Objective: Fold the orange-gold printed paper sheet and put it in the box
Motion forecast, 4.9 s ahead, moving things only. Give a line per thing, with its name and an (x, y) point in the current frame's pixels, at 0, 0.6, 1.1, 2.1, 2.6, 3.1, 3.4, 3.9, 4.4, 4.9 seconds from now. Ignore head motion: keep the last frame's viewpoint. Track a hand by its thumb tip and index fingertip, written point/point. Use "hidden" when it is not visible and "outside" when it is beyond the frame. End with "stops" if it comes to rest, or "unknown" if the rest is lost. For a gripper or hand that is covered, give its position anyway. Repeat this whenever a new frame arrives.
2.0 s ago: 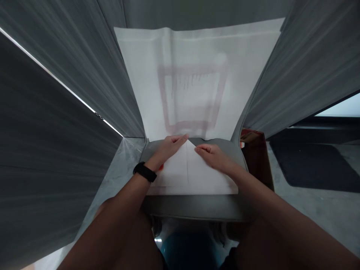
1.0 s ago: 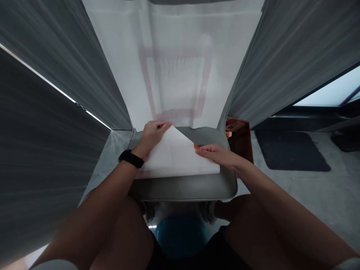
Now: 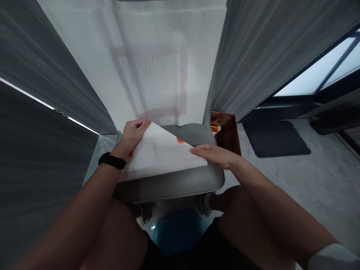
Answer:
folded white paper sheet with orange-gold print: (158, 154) (156, 154) (150, 156) (161, 159) (161, 159) (160, 162) stops
left hand: (152, 121)/(151, 130) (150, 120)/(149, 126) (146, 118)/(143, 127) (157, 130)/(153, 137) (158, 133)/(158, 129) (192, 197)/(192, 178) (192, 191)/(189, 173) (171, 197)/(169, 178) (141, 205)/(137, 186) (112, 191)/(112, 182)

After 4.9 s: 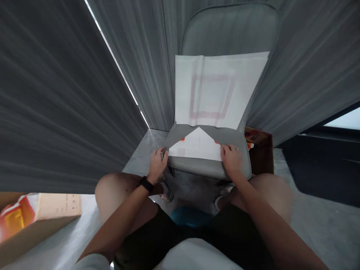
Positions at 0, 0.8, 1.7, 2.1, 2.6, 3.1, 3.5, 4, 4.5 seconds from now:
folded white paper sheet with orange-gold print: (197, 146) (198, 147) (199, 145) (199, 146) (201, 149) (200, 150) (199, 156) (198, 148) (198, 148)
left hand: (167, 152)/(166, 149) (170, 150)/(170, 149) (196, 152)/(197, 143) (197, 153)/(198, 145) (198, 139)/(200, 134) (199, 136)/(197, 132) (198, 136)/(194, 136) (197, 129)/(195, 131) (197, 127)/(197, 129)
right hand: (223, 149)/(222, 148) (224, 150)/(223, 149) (224, 150)/(221, 148) (221, 149)/(218, 144) (212, 149)/(209, 143) (207, 138)/(207, 138) (203, 136)/(204, 137) (201, 129)/(200, 132) (201, 129)/(201, 132)

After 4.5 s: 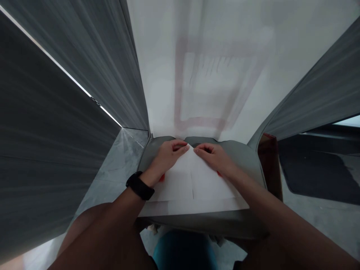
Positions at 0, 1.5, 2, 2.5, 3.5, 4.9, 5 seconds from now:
folded white paper sheet with orange-gold print: (192, 187) (190, 187) (191, 189) (191, 188) (190, 184) (183, 180) (183, 181)
left hand: (188, 146)/(188, 149) (191, 144)/(191, 150) (190, 146)/(191, 149) (189, 144)/(189, 148) (186, 141)/(187, 145) (210, 221)/(211, 204) (197, 223)/(200, 208)
right hand: (195, 149)/(194, 154) (195, 153)/(194, 159) (204, 169)/(206, 179) (217, 180)/(218, 193) (229, 185)/(246, 199) (225, 176)/(219, 169) (225, 176)/(219, 169)

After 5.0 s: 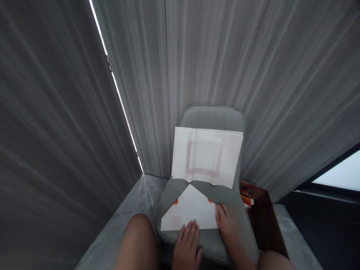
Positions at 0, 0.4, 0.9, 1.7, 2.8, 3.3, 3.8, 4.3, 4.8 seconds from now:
folded white paper sheet with orange-gold print: (190, 210) (192, 211) (192, 212) (203, 226) (198, 217) (199, 219) (199, 217) stops
left hand: (200, 245)/(201, 226) (175, 244)/(172, 227) (170, 246)/(161, 230) (195, 251)/(207, 244) (194, 249)/(196, 256) (193, 251)/(192, 255) (191, 250)/(192, 255) (194, 264)/(186, 249) (192, 260)/(190, 265)
right hand: (219, 211)/(215, 206) (219, 211)/(216, 207) (223, 217)/(218, 209) outside/(225, 252) (206, 268)/(192, 258) outside/(197, 267) (200, 256)/(199, 260) (197, 254)/(198, 258) (199, 253)/(200, 260)

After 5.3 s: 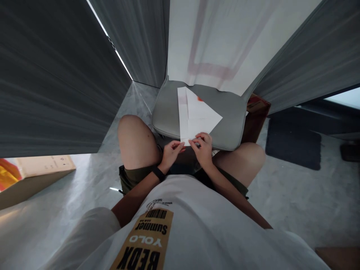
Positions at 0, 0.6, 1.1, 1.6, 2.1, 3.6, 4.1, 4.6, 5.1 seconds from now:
folded white paper sheet with orange-gold print: (196, 117) (196, 117) (196, 117) (200, 125) (202, 128) (201, 126) (200, 125) (202, 125) (204, 127)
left hand: (185, 143)/(183, 145) (184, 144)/(179, 143) (185, 143)/(180, 143) (186, 148)/(182, 147) (188, 151)/(184, 150) (191, 150)/(189, 152) stops
right hand: (190, 140)/(191, 144) (190, 140)/(192, 143) (190, 139)/(193, 143) (194, 151)/(194, 158) (195, 151)/(193, 156) (197, 150)/(196, 157) (195, 156)/(203, 149) (195, 153)/(197, 152) (199, 151)/(203, 154)

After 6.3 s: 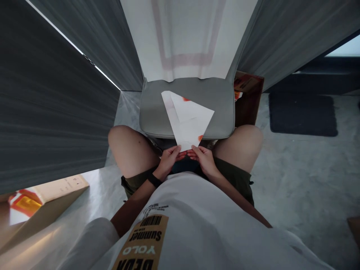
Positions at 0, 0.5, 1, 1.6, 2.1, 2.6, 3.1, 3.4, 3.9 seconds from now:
folded white paper sheet with orange-gold print: (188, 120) (188, 121) (191, 122) (195, 123) (199, 121) (200, 121) stops
left hand: (182, 147)/(184, 148) (182, 146)/(183, 147) (182, 147)/(184, 149) (182, 145)/(183, 147) (185, 148)/(183, 151) (183, 145)/(182, 150) (183, 141)/(184, 144) (182, 140)/(185, 144) (187, 139)/(185, 146)
right hand: (190, 146)/(191, 151) (189, 145)/(190, 151) (186, 146)/(186, 152) (188, 147)/(185, 152) (190, 146)/(187, 151) (194, 143)/(186, 151) (192, 147)/(187, 153) (193, 145)/(187, 150) (188, 144)/(184, 149)

